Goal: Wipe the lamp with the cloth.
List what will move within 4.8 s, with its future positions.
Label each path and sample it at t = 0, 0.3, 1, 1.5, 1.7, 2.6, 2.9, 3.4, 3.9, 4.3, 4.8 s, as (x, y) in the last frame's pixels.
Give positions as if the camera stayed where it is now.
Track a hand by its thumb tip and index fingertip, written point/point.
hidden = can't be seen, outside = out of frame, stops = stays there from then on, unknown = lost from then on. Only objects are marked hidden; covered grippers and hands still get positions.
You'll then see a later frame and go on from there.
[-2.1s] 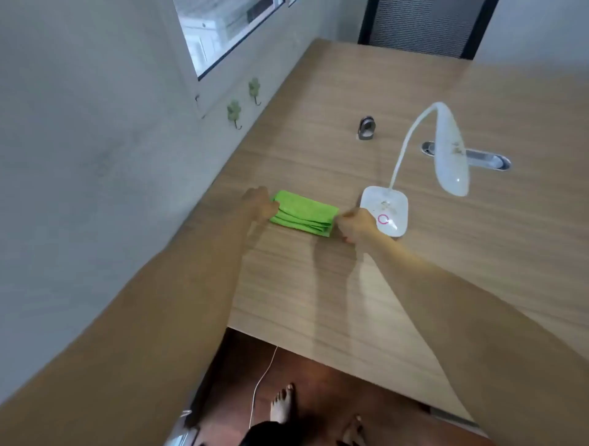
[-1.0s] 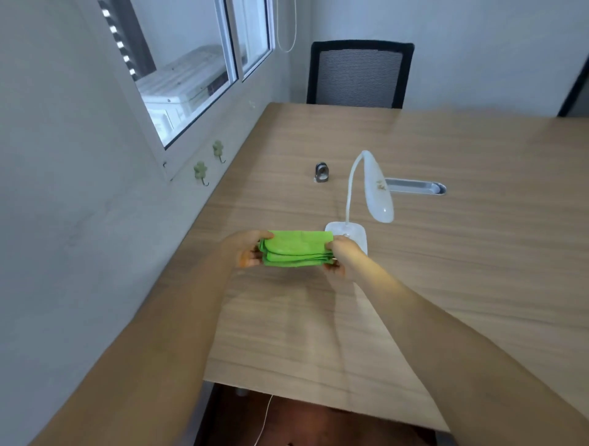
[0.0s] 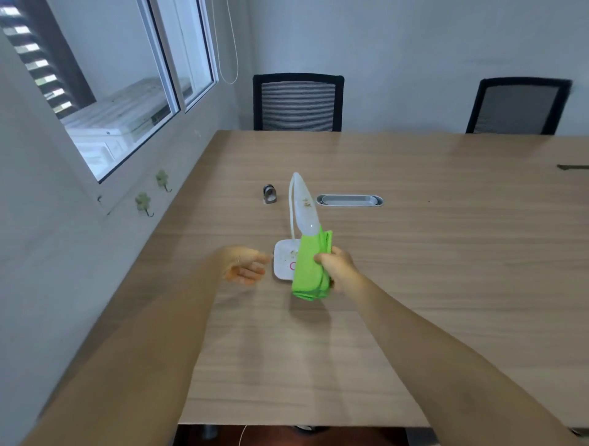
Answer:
green cloth: (312, 266) (353, 216) (304, 209) (321, 240) (310, 196) (306, 192) (303, 243) (309, 192) (321, 263) (326, 241) (299, 252)
left hand: (274, 256)/(269, 265) (279, 164)/(282, 179) (306, 174)/(302, 177) (308, 175)/(303, 176) (306, 179)/(306, 176) (304, 178)/(306, 176) (307, 177)/(303, 176) (307, 176)/(304, 177) (306, 176)/(304, 177) (303, 176)/(303, 177) (263, 252)/(261, 235)
right hand: (315, 259)/(313, 250) (355, 206)/(349, 207) (340, 215)/(310, 203) (356, 235)/(325, 227) (348, 207)/(320, 190) (342, 199)/(311, 190) (339, 248)/(308, 242) (344, 203)/(314, 188) (352, 261)/(326, 248) (351, 254)/(331, 237) (327, 286)/(308, 262)

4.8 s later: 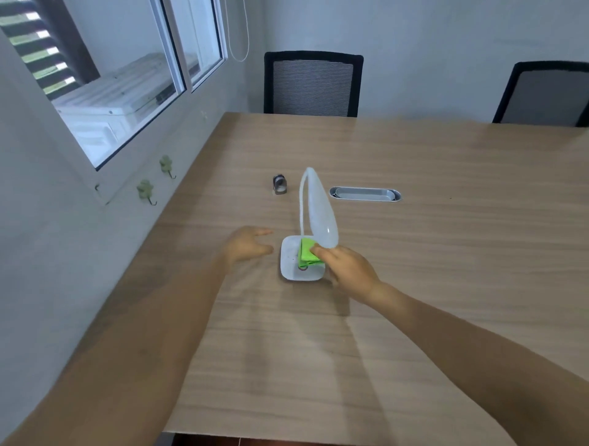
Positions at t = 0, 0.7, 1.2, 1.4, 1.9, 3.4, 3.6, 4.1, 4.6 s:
green cloth: (312, 253) (313, 278) (303, 256) (313, 278) (306, 261) (300, 287) (316, 258) (333, 255) (333, 258)
left hand: (272, 249)/(271, 231) (287, 276)/(285, 246) (286, 277)/(285, 246) (287, 277)/(287, 246) (287, 276)/(286, 246) (255, 276)/(251, 255) stops
right hand: (341, 290)/(321, 263) (325, 287)/(310, 281) (301, 271)/(295, 257) (322, 291)/(308, 284) (315, 272)/(303, 261) (296, 305)/(286, 302) (327, 271)/(314, 260) (344, 261)/(331, 241) (341, 265)/(329, 251)

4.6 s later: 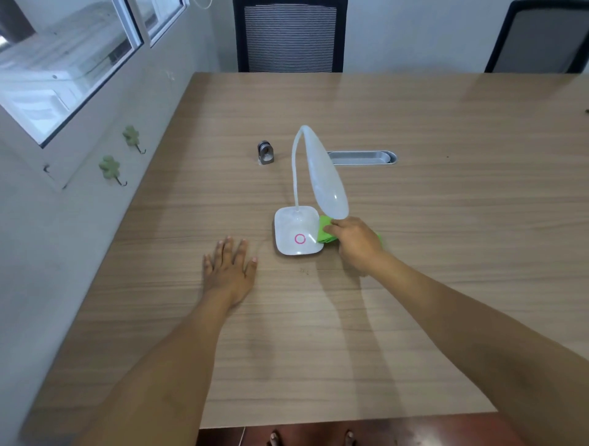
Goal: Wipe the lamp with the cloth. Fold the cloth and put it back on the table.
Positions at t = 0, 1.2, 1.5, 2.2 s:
green cloth: (332, 231) (295, 251) (264, 251) (203, 261)
left hand: (253, 258)/(242, 239) (286, 264)/(281, 236) (252, 256)/(248, 256) (169, 276)/(176, 259)
right hand: (343, 238)/(327, 223) (311, 248)/(297, 229) (287, 253)/(275, 240) (224, 266)/(213, 255)

